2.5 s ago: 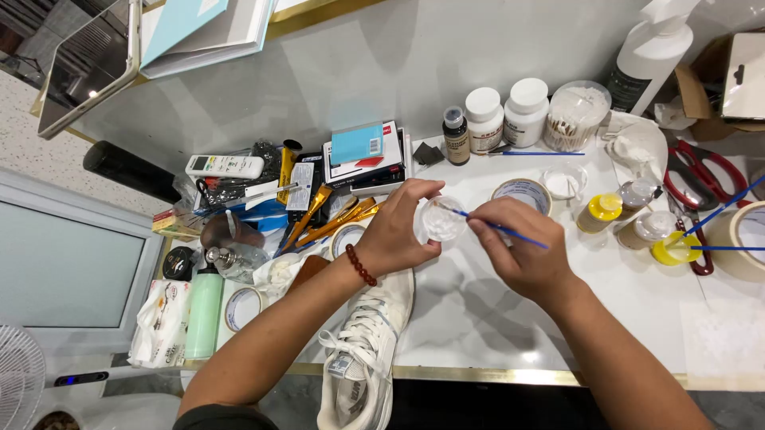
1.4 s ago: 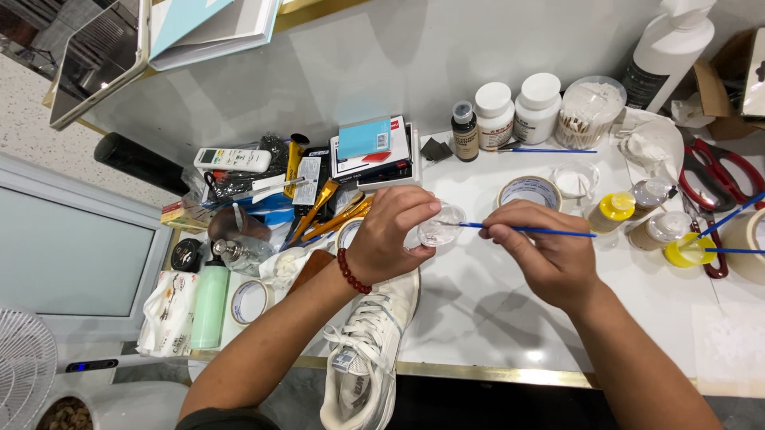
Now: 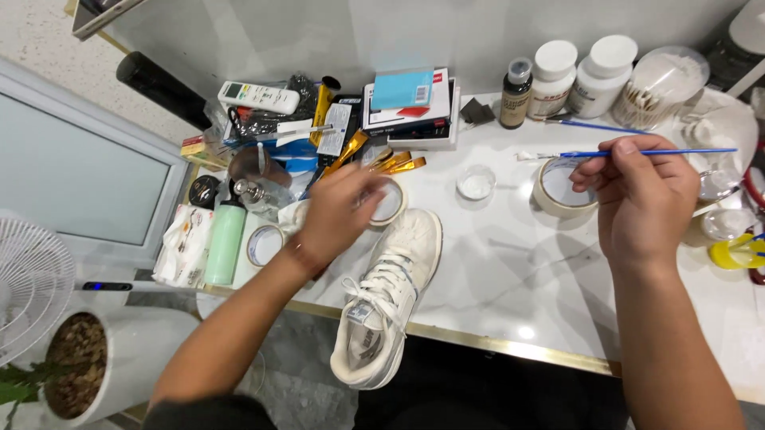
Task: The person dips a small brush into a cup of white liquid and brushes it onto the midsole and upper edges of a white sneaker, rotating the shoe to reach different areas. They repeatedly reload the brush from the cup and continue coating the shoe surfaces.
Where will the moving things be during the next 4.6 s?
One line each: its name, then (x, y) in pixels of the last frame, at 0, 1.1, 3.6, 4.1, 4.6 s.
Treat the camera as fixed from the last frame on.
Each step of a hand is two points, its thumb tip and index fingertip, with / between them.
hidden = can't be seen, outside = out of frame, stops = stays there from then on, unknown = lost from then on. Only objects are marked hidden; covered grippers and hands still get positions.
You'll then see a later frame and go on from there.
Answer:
white sneaker: (385, 296) (424, 320) hidden hidden (399, 331)
small blue paintbrush: (628, 153) (665, 362) outside outside outside
left hand: (384, 194)/(382, 182) (411, 415)/(409, 336) unknown
right hand: (625, 141)/(608, 152) (667, 365)/(654, 343) outside/(588, 422) outside/(577, 426) outside/(541, 425)

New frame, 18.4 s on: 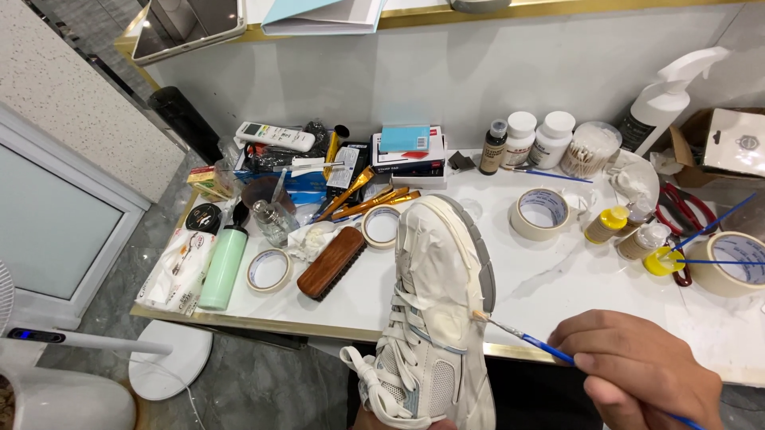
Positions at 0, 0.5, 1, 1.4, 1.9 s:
small blue paintbrush: (592, 370) (579, 370) (569, 364) (565, 366) (555, 371)
right hand: (581, 373)/(582, 353) (565, 367)/(568, 347) (559, 360)/(558, 343) (564, 365)/(565, 348) (549, 381)/(555, 358)

